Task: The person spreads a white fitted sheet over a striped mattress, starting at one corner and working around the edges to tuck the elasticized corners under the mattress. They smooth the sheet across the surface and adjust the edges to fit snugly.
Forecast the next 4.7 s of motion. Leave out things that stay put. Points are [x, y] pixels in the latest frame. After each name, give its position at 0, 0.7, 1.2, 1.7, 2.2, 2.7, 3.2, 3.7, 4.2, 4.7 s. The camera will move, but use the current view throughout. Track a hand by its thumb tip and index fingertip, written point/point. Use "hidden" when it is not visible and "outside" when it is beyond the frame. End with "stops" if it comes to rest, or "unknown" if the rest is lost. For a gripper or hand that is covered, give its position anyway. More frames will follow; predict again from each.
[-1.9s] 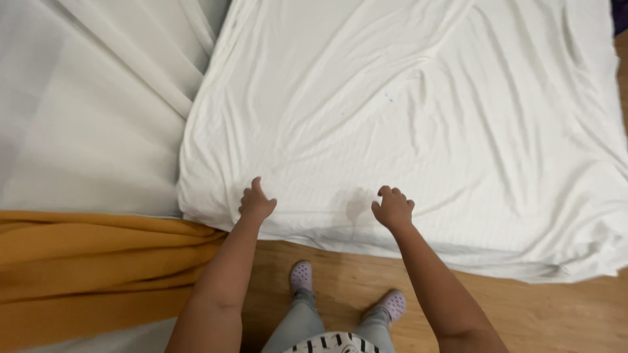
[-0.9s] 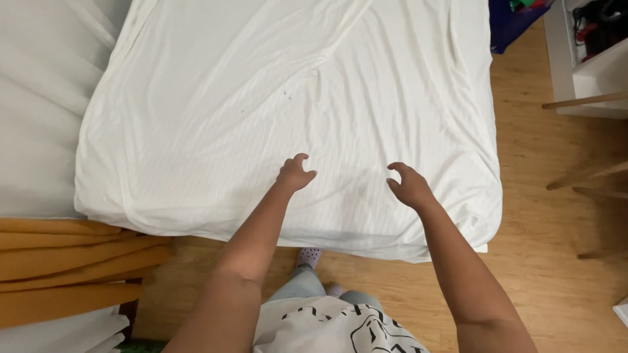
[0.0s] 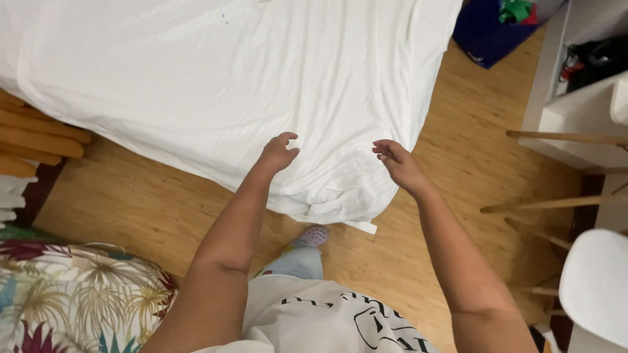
white fitted sheet: [255, 74] [255, 74] [255, 74] [255, 74] [255, 74] [255, 74] [255, 74] [255, 74] [255, 74] outside
left hand: [297, 151]/[293, 137] [325, 135]/[312, 123] [370, 112]/[354, 98] [374, 72]/[357, 62] [387, 9]/outside outside outside outside outside outside
right hand: [382, 157]/[376, 145] [401, 111]/[394, 96] [428, 82]/[420, 59] [445, 31]/[437, 9] outside outside outside outside outside outside

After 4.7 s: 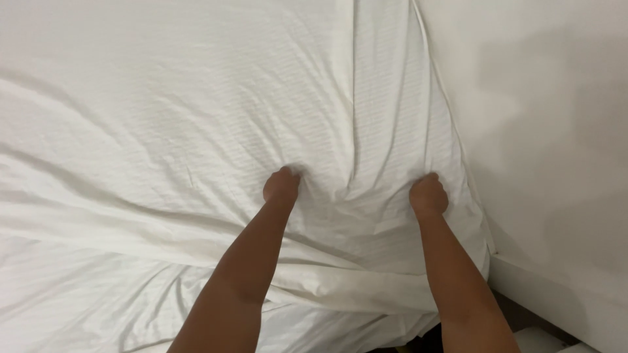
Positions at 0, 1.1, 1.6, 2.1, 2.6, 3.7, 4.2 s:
white fitted sheet: [231, 162] [221, 146] [191, 154] [205, 149] [208, 131] [199, 127] [170, 98]
left hand: [302, 176]/[288, 177] [305, 117]/[304, 91] [253, 128]/[247, 122] [269, 108]/[269, 100] [273, 151]/[282, 121] [309, 101]/[288, 66] [274, 85]/[278, 82]
right hand: [418, 178]/[429, 183] [431, 128]/[463, 122] [402, 125]/[425, 107] [440, 107]/[448, 105] [372, 97]/[419, 94] [368, 143]/[423, 138] [344, 173]/[396, 169]

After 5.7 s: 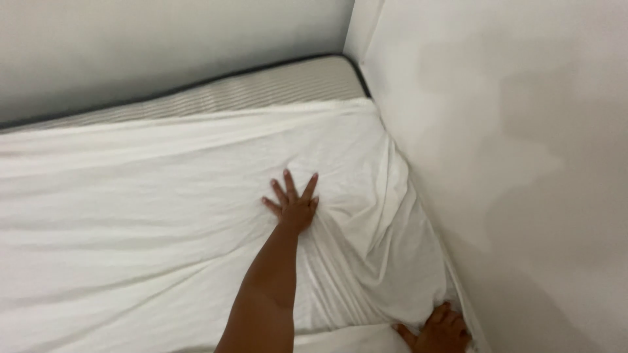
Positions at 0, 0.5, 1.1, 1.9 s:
white fitted sheet: [211, 226] [225, 222] [244, 220] [249, 186]
left hand: [319, 195]/[316, 173] [327, 185]/[312, 160] [327, 150]/[321, 132] [333, 111]/[329, 94]
right hand: [402, 341]/[431, 312] [360, 192]/[380, 166] [358, 153]/[377, 130] [364, 140]/[381, 119]

